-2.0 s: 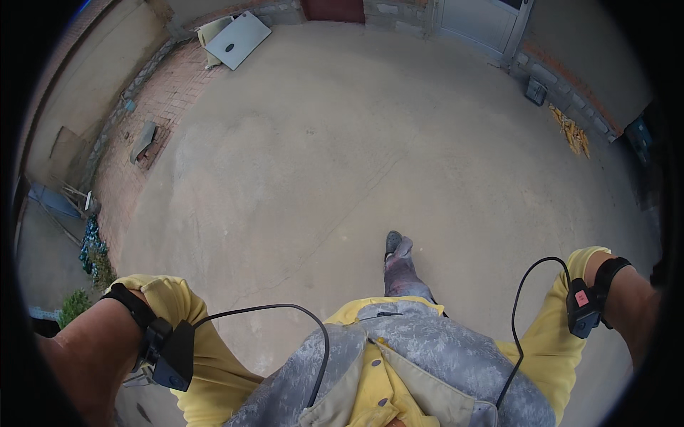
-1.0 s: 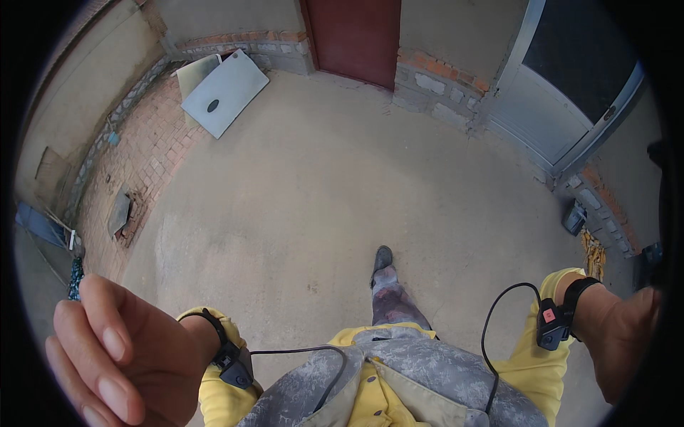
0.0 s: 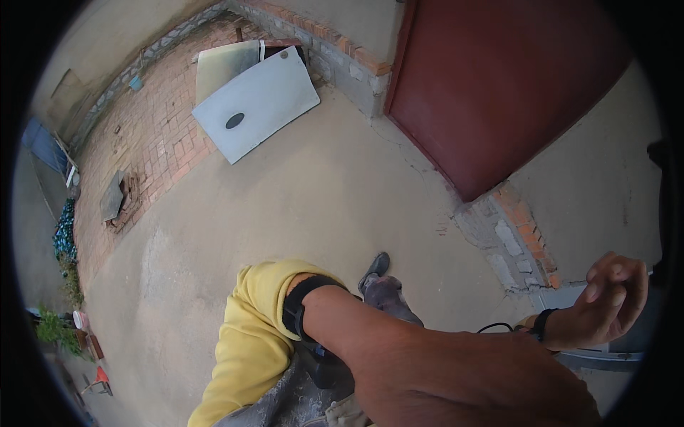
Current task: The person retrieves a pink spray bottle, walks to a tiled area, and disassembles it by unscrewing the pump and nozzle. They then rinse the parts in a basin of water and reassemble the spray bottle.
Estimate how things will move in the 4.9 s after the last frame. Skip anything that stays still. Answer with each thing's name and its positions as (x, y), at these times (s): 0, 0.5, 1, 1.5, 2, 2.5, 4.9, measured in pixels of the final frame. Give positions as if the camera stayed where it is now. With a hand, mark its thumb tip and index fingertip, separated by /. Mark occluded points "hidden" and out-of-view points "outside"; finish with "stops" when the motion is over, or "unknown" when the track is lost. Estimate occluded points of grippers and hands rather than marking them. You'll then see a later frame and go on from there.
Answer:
red metal door: (497, 85) (497, 85) (497, 85) (497, 85) (497, 85) (497, 85) (484, 45)
dark door latch cord: hidden outside outside outside outside (410, 0) (440, 12)
left hand: outside (367, 10)/(363, 19) outside outside outside outside unknown
right hand: (616, 290)/(635, 251) (465, 4)/outside outside outside outside outside (479, 8)/outside

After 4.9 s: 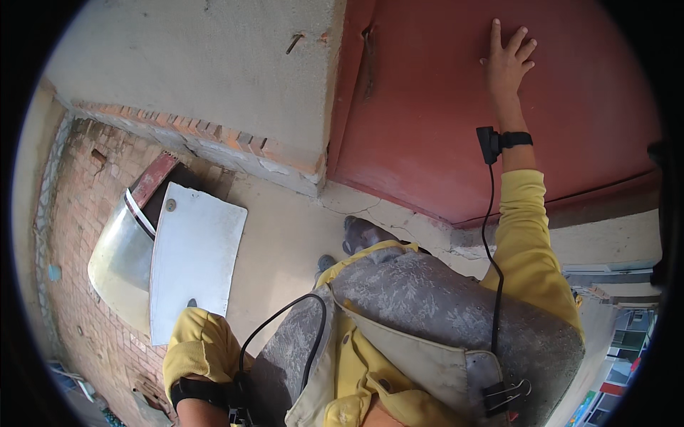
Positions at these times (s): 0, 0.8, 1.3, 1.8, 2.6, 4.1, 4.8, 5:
red metal door: (481, 112) (531, 97) (531, 97) (531, 97) (531, 97) (490, 54) (494, 74) (479, 83)
right hand: (487, 55)/(493, 20) (368, 84)/(355, 60) (261, 371)/(247, 347) (479, 156)/(461, 152) (436, 66)/(425, 52) (399, 35)/(398, 31) (451, 68)/(452, 69) (445, 63)/(448, 63)

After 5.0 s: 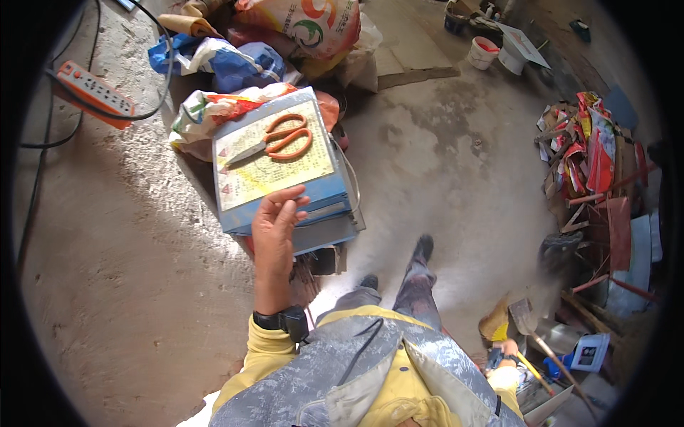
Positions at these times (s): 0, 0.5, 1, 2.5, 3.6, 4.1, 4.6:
red metal door: (476, 393) (413, 342) stops
pink spray bottle: hidden (341, 136) (341, 136) (347, 131) (348, 130) (392, 164) (424, 246)
left hand: (291, 200)/(295, 190) (292, 208)/(290, 204) (351, 311)/(361, 309) (401, 246)/(404, 252) (402, 242)/(400, 247) (397, 213)/(396, 217) (448, 258)/(427, 261)
right hand: (494, 346)/(500, 346) (435, 129)/(436, 123) (362, 134)/(363, 134) (351, 126)/(349, 129) (349, 144)/(342, 140) (395, 169)/(395, 171) (431, 237)/(427, 249)

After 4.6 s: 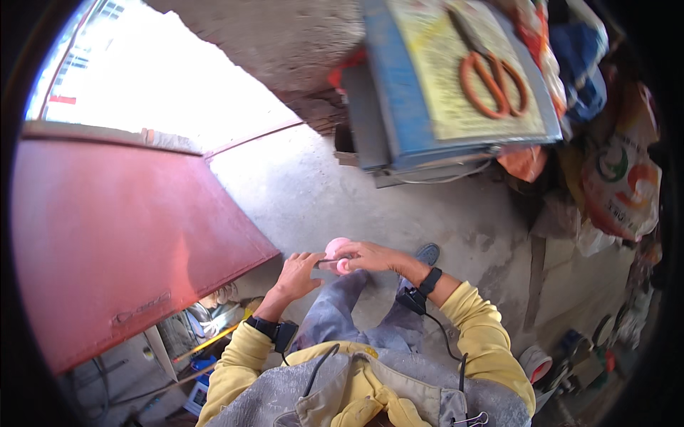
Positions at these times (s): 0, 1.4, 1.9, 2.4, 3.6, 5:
red metal door: (128, 240) (128, 240) (128, 240) (128, 240) (114, 191) (130, 126)
pink spray bottle: (339, 256) (160, 102) (187, 52) (198, 29) (183, 19) outside
dark door latch cord: (137, 312) hidden hidden hidden (133, 101) outside
left hand: (320, 282)/(322, 256) (157, 99)/(157, 98) (186, 49)/(189, 48) (196, 23)/(200, 21) (182, 15)/(185, 13) outside
right hand: (346, 267)/(335, 259) (289, 127)/(299, 130) (284, 333)/(290, 338) (256, 326)/(262, 334) (168, 151)/(169, 151) outside

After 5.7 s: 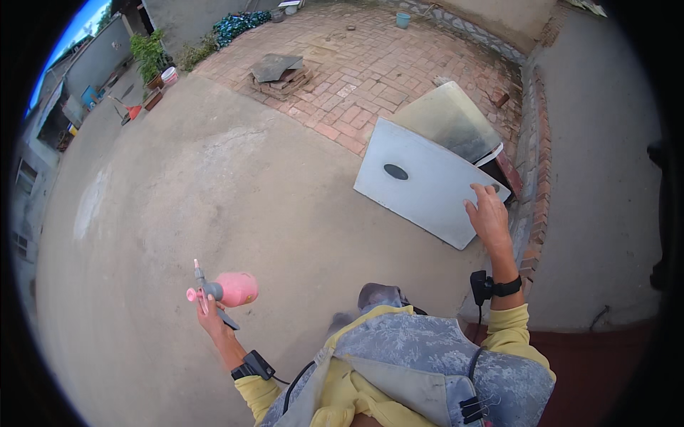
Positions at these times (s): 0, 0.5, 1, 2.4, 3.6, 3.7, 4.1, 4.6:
pink spray bottle: (227, 290) (170, 184) (165, 140) (189, 67) (214, 69) (208, 71) (199, 69) (212, 55)
left hand: (208, 293)/(204, 287) (152, 194)/(164, 188) (148, 152)/(151, 155) (187, 107)/(183, 106) (213, 79)/(217, 73) (210, 74)/(215, 73) (196, 75)/(201, 77) (212, 60)/(213, 60)
right hand: (471, 203)/(477, 186) (171, 182)/(173, 175) (164, 134)/(167, 131) (190, 62)/(194, 59) (205, 70)/(215, 62) (199, 71)/(210, 64) (187, 65)/(194, 59) (204, 51)/(207, 48)

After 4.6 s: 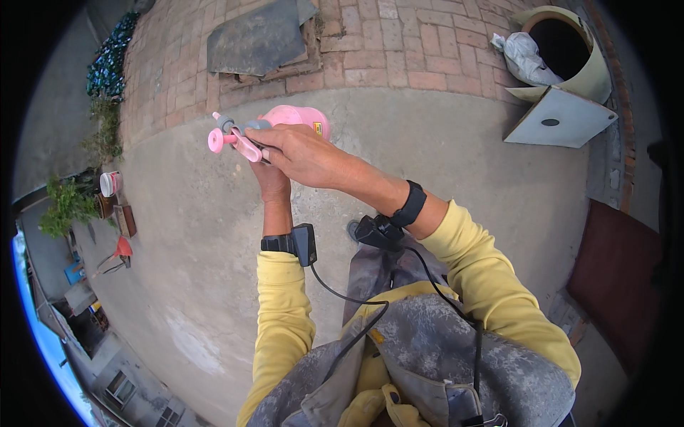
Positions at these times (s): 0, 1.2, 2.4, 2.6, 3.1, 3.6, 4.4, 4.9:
pink spray bottle: (278, 128) (321, 99) (239, 107) (224, 108) (238, 102) (239, 31) (258, 15) (246, 10)
left hand: (273, 135)/(261, 125) (319, 99)/(290, 88) (250, 110)/(232, 103) (243, 114)/(222, 104) (234, 124)/(231, 127) (230, 69)/(231, 71) (275, 21)/(265, 15) (269, 15)/(260, 12)
right hand: (269, 153)/(248, 134) (431, 113)/(433, 106) (273, 110)/(273, 82) (215, 118)/(214, 98) (237, 94)/(243, 85) (247, 19)/(254, 16) (257, 12)/(263, 3) outside

